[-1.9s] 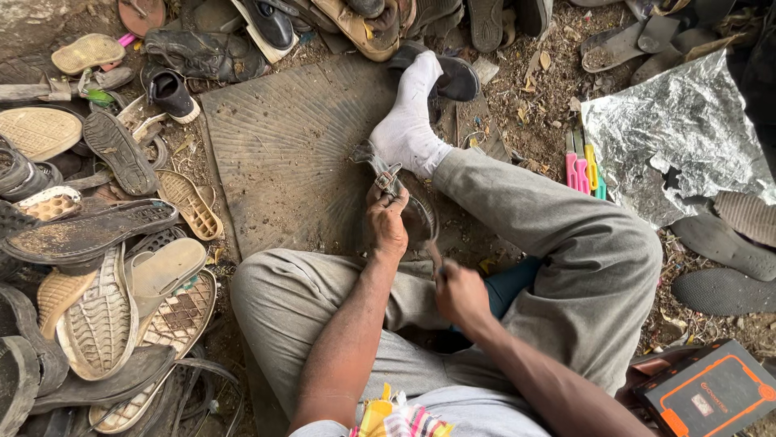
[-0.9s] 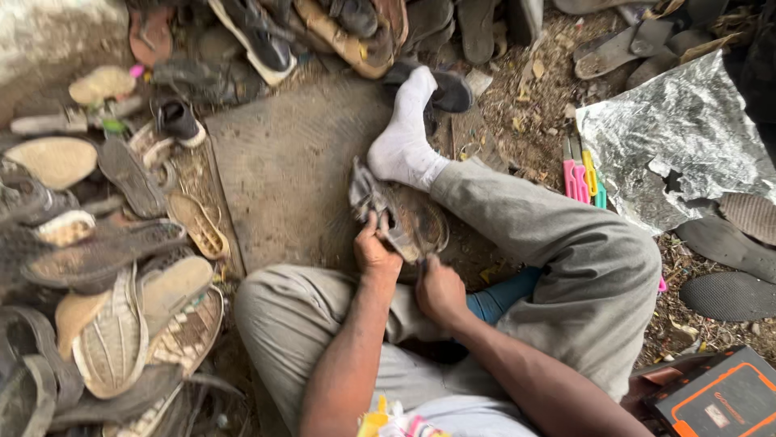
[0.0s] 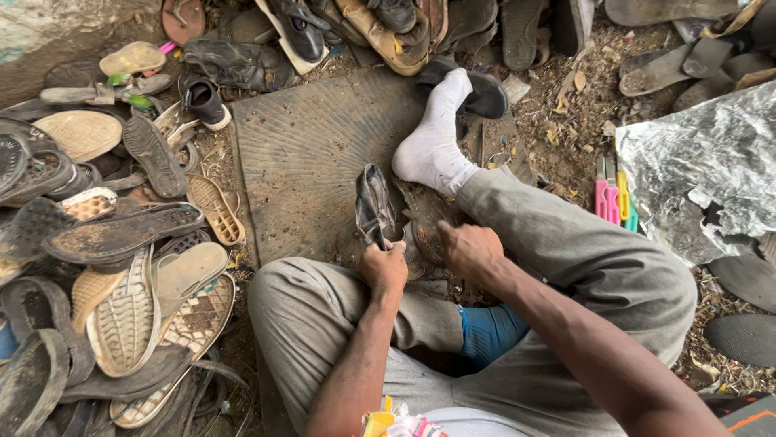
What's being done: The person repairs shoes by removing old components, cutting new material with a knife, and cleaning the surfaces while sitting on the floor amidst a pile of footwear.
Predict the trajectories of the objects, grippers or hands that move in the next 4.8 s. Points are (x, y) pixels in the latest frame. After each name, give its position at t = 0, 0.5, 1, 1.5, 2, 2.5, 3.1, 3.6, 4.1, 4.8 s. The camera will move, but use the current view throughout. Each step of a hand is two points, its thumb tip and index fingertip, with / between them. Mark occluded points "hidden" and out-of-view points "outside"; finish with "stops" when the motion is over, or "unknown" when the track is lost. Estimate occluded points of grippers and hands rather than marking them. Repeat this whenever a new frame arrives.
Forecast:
blue-handled knife: (424, 223) (413, 228) (453, 265) (473, 244) (495, 221) (526, 120) (464, 61) (423, 146) (427, 229) (405, 180)
worn dark shoe upper: (376, 210) (381, 224) (374, 236) hidden hidden hidden hidden hidden hidden hidden
black strap shoe: (477, 92) (477, 92) (477, 92) (477, 92) (477, 92) (477, 92) (395, 109) (380, 194) (395, 194) (379, 184)
left hand: (402, 243)/(396, 248) (411, 255)/(405, 265) (393, 265)/(392, 269) (550, 196)/(547, 184) (416, 224)/(417, 229) (271, 186)/(281, 179) (345, 157)/(335, 147) (365, 198)/(362, 200) (391, 189)/(385, 200) (388, 203)/(384, 198)
right hand: (441, 233)/(447, 238) (438, 246)/(439, 244) (477, 275)/(475, 271) (483, 291)/(482, 285) (513, 249)/(496, 243) (503, 151)/(508, 164) (459, 96)/(463, 97) (417, 177)/(433, 182) (440, 251)/(448, 243) (413, 196)/(416, 190)

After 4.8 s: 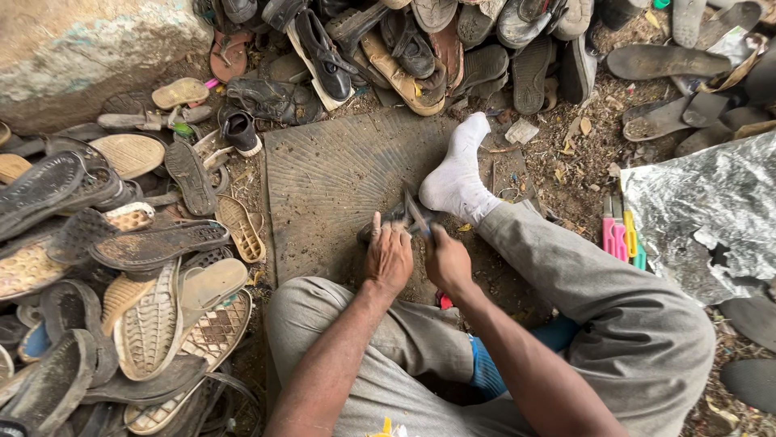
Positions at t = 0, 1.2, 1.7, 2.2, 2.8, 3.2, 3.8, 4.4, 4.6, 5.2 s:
blue-handled knife: (420, 220) (407, 267) (404, 275) (423, 262) (444, 273) (445, 287) (453, 278) (470, 287) (477, 279) (457, 264)
black strap shoe: (396, 223) (415, 221) (422, 221) (443, 224) (463, 218) (462, 230) (482, 229) (477, 222) (429, 238) (404, 232)
left hand: (403, 241)/(399, 235) (400, 233)/(396, 237) (402, 234)/(401, 232) (418, 231)/(406, 238) (442, 227)/(431, 237) (436, 216)/(442, 217) (452, 217)/(465, 218) (477, 267)/(462, 264) (477, 262)/(461, 262) (452, 231)/(444, 228)
right hand: (427, 235)/(430, 230) (414, 274)/(411, 273) (406, 285)/(406, 284) (422, 274)/(420, 279) (440, 289)/(439, 282) (446, 300)/(448, 300) (447, 293)/(449, 292) (468, 289)/(469, 286) (477, 283)/(478, 281) (460, 276)/(461, 273)

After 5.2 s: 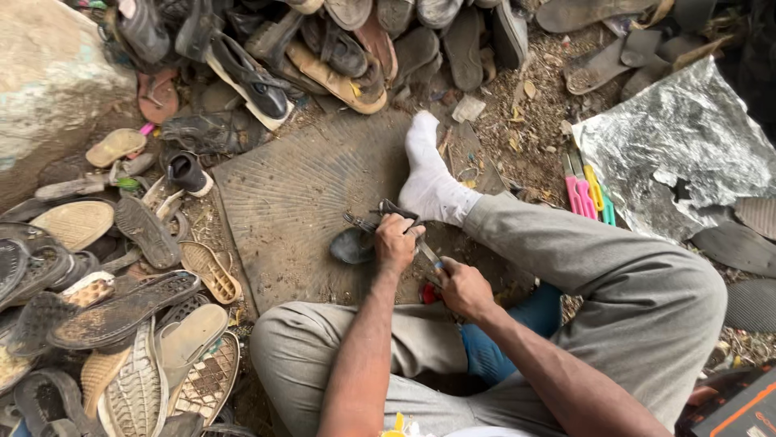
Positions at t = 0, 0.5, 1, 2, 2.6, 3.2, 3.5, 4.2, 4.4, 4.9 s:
blue-handled knife: (432, 256) (406, 236) (400, 264) (411, 271) (412, 292) (394, 224) (390, 230) (404, 277) (417, 299) (396, 236)
black strap shoe: (363, 243) (356, 248) (362, 239) (375, 252) (374, 249) (378, 241) (374, 241) (376, 249) (378, 250) (369, 255)
left hand: (419, 225)/(411, 223) (387, 207)/(383, 212) (373, 208)/(377, 211) (377, 230)/(375, 241) (369, 218)/(374, 230) (348, 219)/(360, 218) (346, 218)/(358, 216) (345, 222)/(352, 218) (344, 226)/(351, 219) (329, 234)/(345, 232)
right hand: (437, 267)/(438, 264) (412, 249)/(414, 249) (409, 279)/(410, 271) (410, 280)/(408, 272) (416, 298)/(416, 288) (409, 229)/(409, 232) (405, 235)/(401, 244) (409, 283)/(414, 289) (418, 303)/(422, 305) (404, 244)/(412, 246)

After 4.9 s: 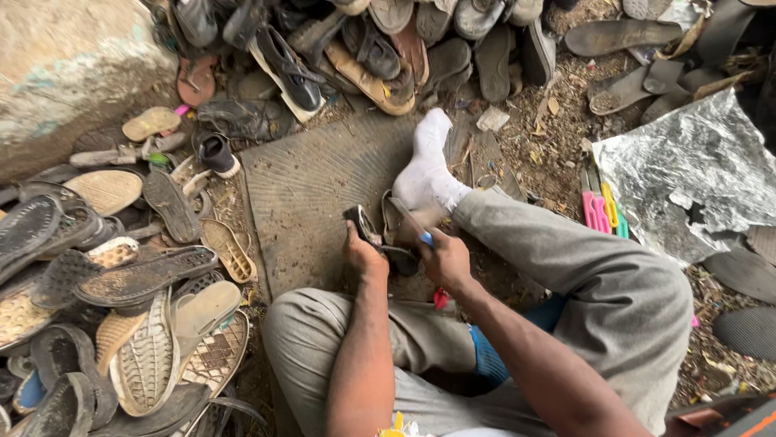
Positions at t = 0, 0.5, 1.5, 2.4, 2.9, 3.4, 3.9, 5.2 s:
blue-handled knife: (413, 225) (573, 166) (432, 269) (419, 246) (384, 225) (399, 252) (445, 283) (452, 238)
black strap shoe: (382, 243) (375, 245) (405, 256) (377, 280) (377, 281) (389, 291) (373, 282) hidden
dark sole with tan inside: hidden hidden hidden (392, 230) (397, 225) (397, 225) (397, 225) (316, 198)
left hand: (345, 218)/(360, 218) (372, 215)/(348, 228) (426, 234)/(420, 239) (393, 248)/(378, 243) (379, 253)/(373, 263) (390, 261)/(384, 271) (356, 250)/(362, 263) (312, 215)/(308, 220)
right hand: (421, 233)/(427, 236) (585, 163)/(575, 179) (430, 272)/(432, 276) (430, 268)/(426, 262) (414, 241)/(398, 221) (424, 265)/(410, 251) (465, 300)/(445, 274) (457, 256)/(459, 251)

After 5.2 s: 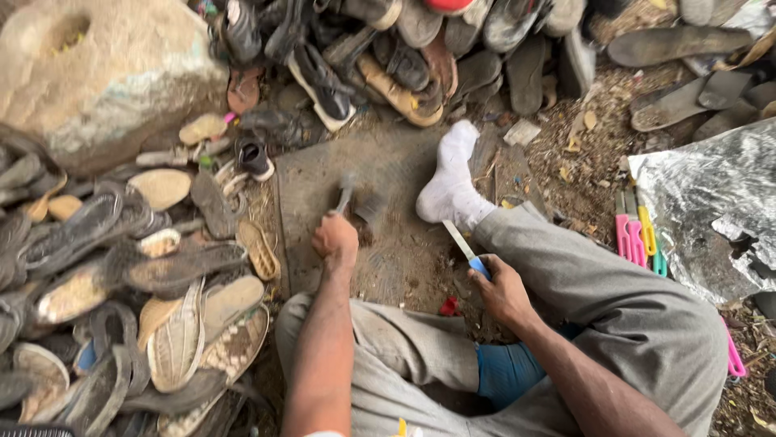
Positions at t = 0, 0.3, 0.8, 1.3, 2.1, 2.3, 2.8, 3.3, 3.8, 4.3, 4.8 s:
blue-handled knife: (467, 251) (474, 250) (475, 245) (425, 273) (417, 253) (419, 225) (439, 241) (439, 246) (436, 240) (421, 267) (426, 290)
dark sole with tan inside: (343, 203) (374, 212) (410, 247) hidden hidden hidden hidden hidden hidden hidden hidden
dusty black lace-up shoe: (281, 126) (281, 126) (281, 126) (281, 126) (345, 200) (374, 222) (396, 237) (399, 233) (403, 227) (403, 227) (410, 230)
left hand: (338, 218)/(334, 223) (372, 229)/(375, 232) (370, 228)/(376, 239) (262, 153)/(256, 144) (342, 206)/(323, 199) (381, 244)/(372, 239) (405, 261)/(390, 250) (400, 237)/(381, 236) (414, 235)/(394, 225) (415, 238)/(396, 227) (423, 248)/(400, 225)
right hand: (469, 269)/(474, 264) (452, 260)/(458, 267) (450, 250)/(449, 255) (438, 280)/(448, 275) (424, 268)/(438, 265) (428, 243)/(438, 252) (455, 253)/(458, 252) (446, 261)/(449, 256) (443, 248)/(444, 240) (429, 280)/(427, 276) (429, 299)/(424, 297)

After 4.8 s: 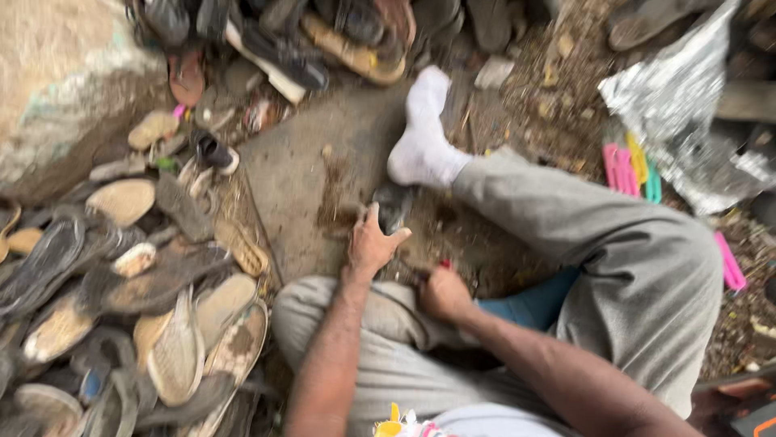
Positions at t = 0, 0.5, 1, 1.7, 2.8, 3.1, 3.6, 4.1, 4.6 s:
blue-handled knife: (415, 272) (415, 237) (416, 264) (420, 289) (455, 256) (455, 242) (444, 217) (430, 244) (417, 271)
dusty black lace-up shoe: (389, 212) (391, 225) (395, 228) (396, 220) (415, 204) (420, 203) (407, 223) (399, 230) (383, 226)
left hand: (405, 230)/(377, 210) (405, 213)/(389, 224) (409, 209)/(396, 224) (423, 250)/(409, 248) (445, 179)/(447, 193) (448, 230)/(444, 217) (417, 214)/(404, 213) (406, 207)/(391, 208) (385, 213)/(373, 211)
right hand: (419, 280)/(415, 279) (416, 247)/(418, 246) (420, 286)/(420, 280) (432, 311)/(437, 307) (449, 266)/(452, 266) (450, 253)/(456, 251) (449, 235)/(442, 229) (436, 258)/(436, 250) (427, 283)/(434, 284)

